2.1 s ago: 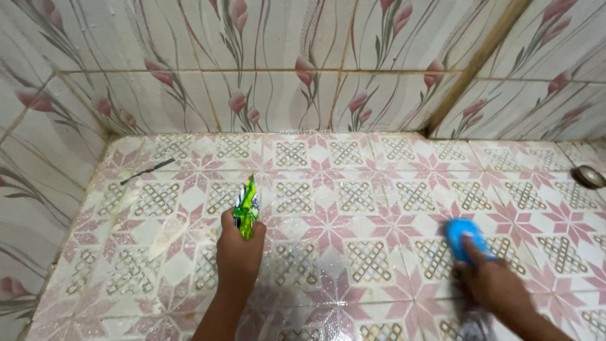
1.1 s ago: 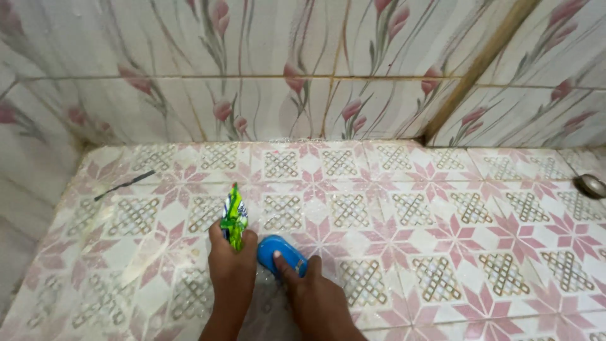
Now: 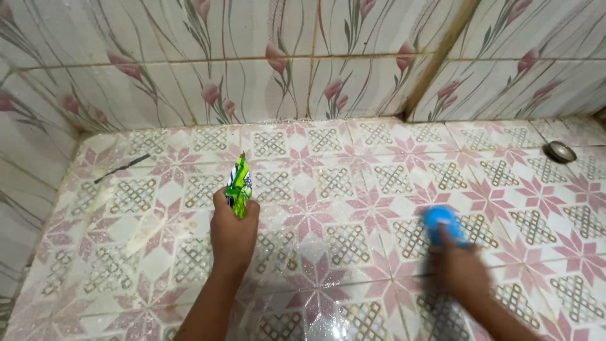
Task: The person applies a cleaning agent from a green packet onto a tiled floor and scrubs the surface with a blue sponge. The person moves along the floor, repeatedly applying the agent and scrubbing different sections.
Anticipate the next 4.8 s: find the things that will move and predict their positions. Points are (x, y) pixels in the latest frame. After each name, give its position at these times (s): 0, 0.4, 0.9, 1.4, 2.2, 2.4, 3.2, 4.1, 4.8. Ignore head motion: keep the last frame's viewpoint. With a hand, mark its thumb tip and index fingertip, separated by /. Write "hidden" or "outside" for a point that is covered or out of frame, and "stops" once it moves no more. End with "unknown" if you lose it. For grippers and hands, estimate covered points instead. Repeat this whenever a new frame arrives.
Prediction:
green detergent packet: (239, 187) (225, 183) (225, 192) (224, 196) (256, 194) (251, 197) (243, 195) (250, 184) (146, 185)
blue scrub brush: (444, 230) (344, 210) (277, 230) (320, 213) (351, 190) (348, 171) (310, 179) (309, 207) (260, 203)
left hand: (251, 205)/(234, 192) (240, 200)/(223, 190) (238, 210)/(220, 199) (237, 213)/(227, 202) (268, 211)/(252, 201) (264, 209)/(253, 204) (254, 207)/(247, 204) (262, 195)/(256, 195) (169, 200)/(154, 189)
right hand: (434, 256)/(441, 226) (357, 200)/(338, 228) (284, 255)/(271, 227) (325, 225)/(344, 227) (363, 216)/(345, 188) (349, 170)/(367, 190) (310, 192)/(320, 168) (323, 227)/(304, 203) (275, 231)/(253, 202)

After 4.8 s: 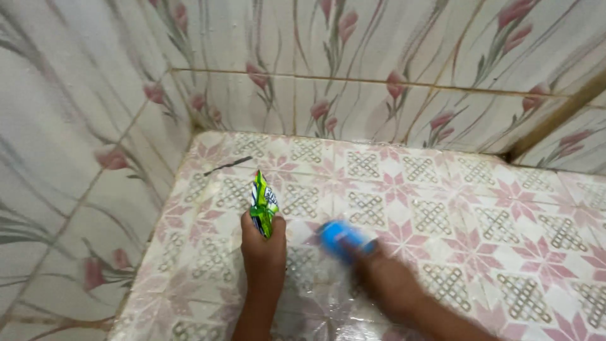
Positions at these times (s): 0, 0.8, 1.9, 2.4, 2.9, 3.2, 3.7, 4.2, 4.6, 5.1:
green detergent packet: (262, 204) (201, 257) (146, 299) (143, 283) (132, 272) (111, 273) outside outside outside outside
blue scrub brush: (346, 242) (282, 253) (205, 270) (212, 243) (191, 265) (200, 245) (176, 300) (217, 212) (182, 299) outside
left hand: (278, 221)/(265, 209) (220, 272)/(205, 269) (124, 319)/(131, 309) (147, 289)/(136, 291) (138, 272)/(132, 268) (121, 273)/(114, 268) outside outside outside outside
right hand: (356, 273)/(338, 239) (293, 280)/(281, 246) (209, 283)/(205, 258) (215, 251)/(210, 233) (210, 277)/(193, 259) (216, 261)/(197, 244) (193, 309)/(173, 290) (225, 230)/(215, 204) (206, 314)/(180, 297) outside

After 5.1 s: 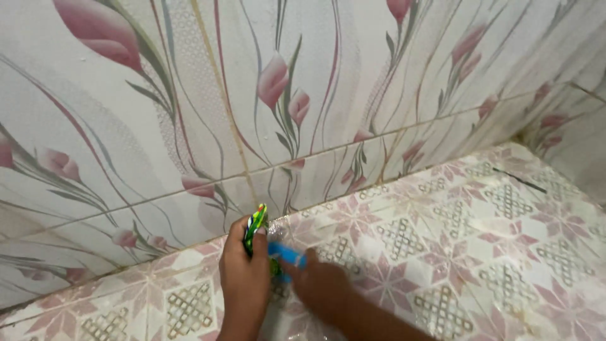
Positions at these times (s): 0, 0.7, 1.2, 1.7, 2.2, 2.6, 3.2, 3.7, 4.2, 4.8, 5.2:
green detergent packet: (256, 229) (264, 208) (319, 197) (327, 210) (248, 237) (235, 237) (205, 251) (237, 254) (251, 235) (251, 242) (268, 231)
blue scrub brush: (286, 260) (334, 208) (351, 230) (353, 232) (391, 198) (352, 198) (297, 223) (396, 198) (462, 228) (417, 254) (309, 299)
left hand: (260, 237)/(258, 220) (271, 214)/(268, 198) (322, 203)/(321, 188) (329, 218)/(328, 199) (255, 241)/(253, 224) (240, 245)/(240, 228) (207, 257)/(204, 237) (242, 262)/(240, 241) (255, 247)/(249, 226) (256, 252)/(254, 232) (271, 242)/(264, 221)
right hand: (298, 278)/(281, 257) (338, 221)/(315, 206) (369, 251)/(348, 226) (369, 256)/(351, 227) (389, 223)/(394, 218) (358, 217)/(349, 191) (304, 242)/(321, 237) (397, 225)/(388, 196) (460, 255)/(457, 222) (431, 286)/(420, 263) (326, 327)/(316, 309)

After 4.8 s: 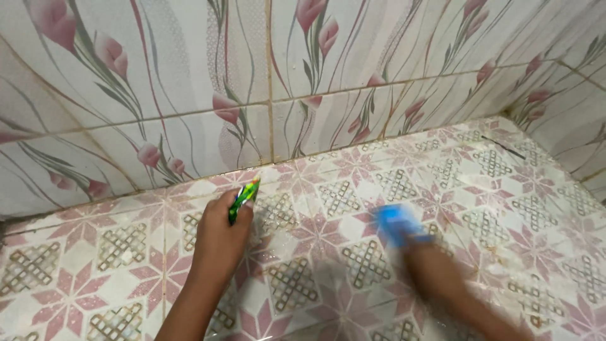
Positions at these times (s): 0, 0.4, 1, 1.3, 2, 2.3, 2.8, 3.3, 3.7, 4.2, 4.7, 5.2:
green detergent packet: (243, 201) (259, 193) (276, 192) (269, 192) (279, 198) (263, 187) (260, 204) (211, 219) (215, 224) (177, 246) (145, 262) (141, 268)
blue scrub brush: (400, 226) (296, 261) (337, 260) (427, 229) (447, 214) (291, 278) (401, 217) (444, 211) (291, 246) (249, 262) (327, 198) (344, 190)
left hand: (247, 209)/(246, 193) (262, 203)/(257, 185) (277, 201)/(272, 184) (270, 204)/(272, 185) (278, 214)/(269, 195) (264, 206)/(248, 191) (266, 223)/(249, 216) (217, 238)/(206, 240) (222, 243)/(209, 246) (189, 263)/(180, 262) (158, 281)/(158, 278) (151, 288)/(153, 282)
right hand: (409, 255)/(402, 235) (310, 286)/(301, 270) (355, 276)/(355, 279) (433, 260)/(423, 227) (445, 234)/(447, 207) (292, 287)/(303, 278) (400, 239)/(402, 223) (437, 230)/(446, 204) (302, 271)/(290, 240) (266, 291)/(247, 256) (334, 223)/(344, 223) (348, 209)/(346, 184)

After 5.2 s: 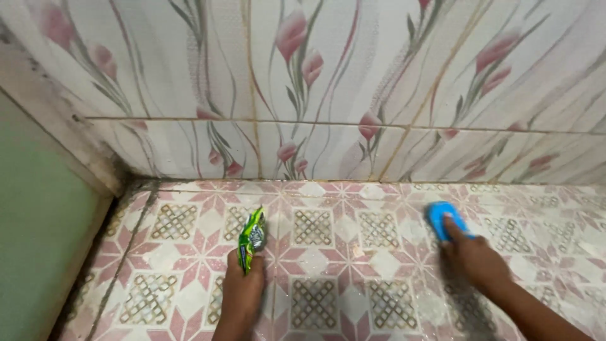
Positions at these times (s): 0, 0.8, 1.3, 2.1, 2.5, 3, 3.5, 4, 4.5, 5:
green detergent packet: (251, 240) (249, 242) (247, 239) (253, 243) (253, 244) (243, 233) (214, 236) (198, 242) stops
blue scrub brush: (446, 224) (414, 212) (441, 206) (336, 201) (441, 196) (343, 204) (272, 255) (386, 208) (411, 209) (329, 200)
left hand: (257, 261)/(256, 255) (255, 263)/(253, 259) (255, 261)/(252, 257) (259, 266)/(255, 258) (259, 267)/(255, 258) (252, 254)/(252, 251) (220, 256)/(214, 258) (207, 261)/(209, 267) stops
right hand: (447, 245)/(448, 218) (410, 240)/(416, 217) (439, 224)/(443, 201) (335, 210)/(335, 204) (436, 213)/(437, 194) (349, 225)/(342, 196) (282, 283)/(269, 251) (383, 240)/(383, 211) (408, 229)/(412, 201) (334, 221)/(328, 197)

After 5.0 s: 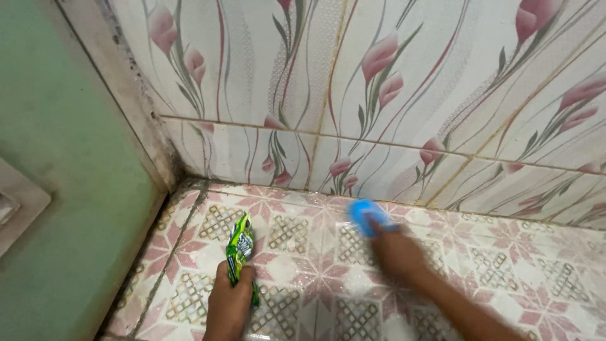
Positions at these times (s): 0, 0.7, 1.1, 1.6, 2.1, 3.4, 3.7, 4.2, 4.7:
green detergent packet: (240, 247) (234, 253) (179, 276) (159, 282) (163, 279) (166, 263) (173, 248) (176, 243) (179, 241)
blue scrub brush: (371, 220) (346, 218) (253, 269) (308, 248) (248, 247) (301, 199) (220, 193) (205, 186) (301, 198)
left hand: (248, 271)/(245, 272) (245, 275)/(247, 276) (189, 299)/(180, 306) (167, 305)/(173, 298) (171, 303)/(167, 295) (172, 287)/(176, 282) (180, 268)/(180, 266) (184, 263)/(184, 261) (185, 262)/(189, 259)
right hand: (376, 242)/(370, 217) (345, 236)/(343, 210) (257, 294)/(251, 265) (319, 275)/(307, 246) (243, 246)/(282, 241) (308, 219)/(293, 191) (232, 210)/(214, 186) (195, 185)/(221, 206) (307, 217)/(294, 195)

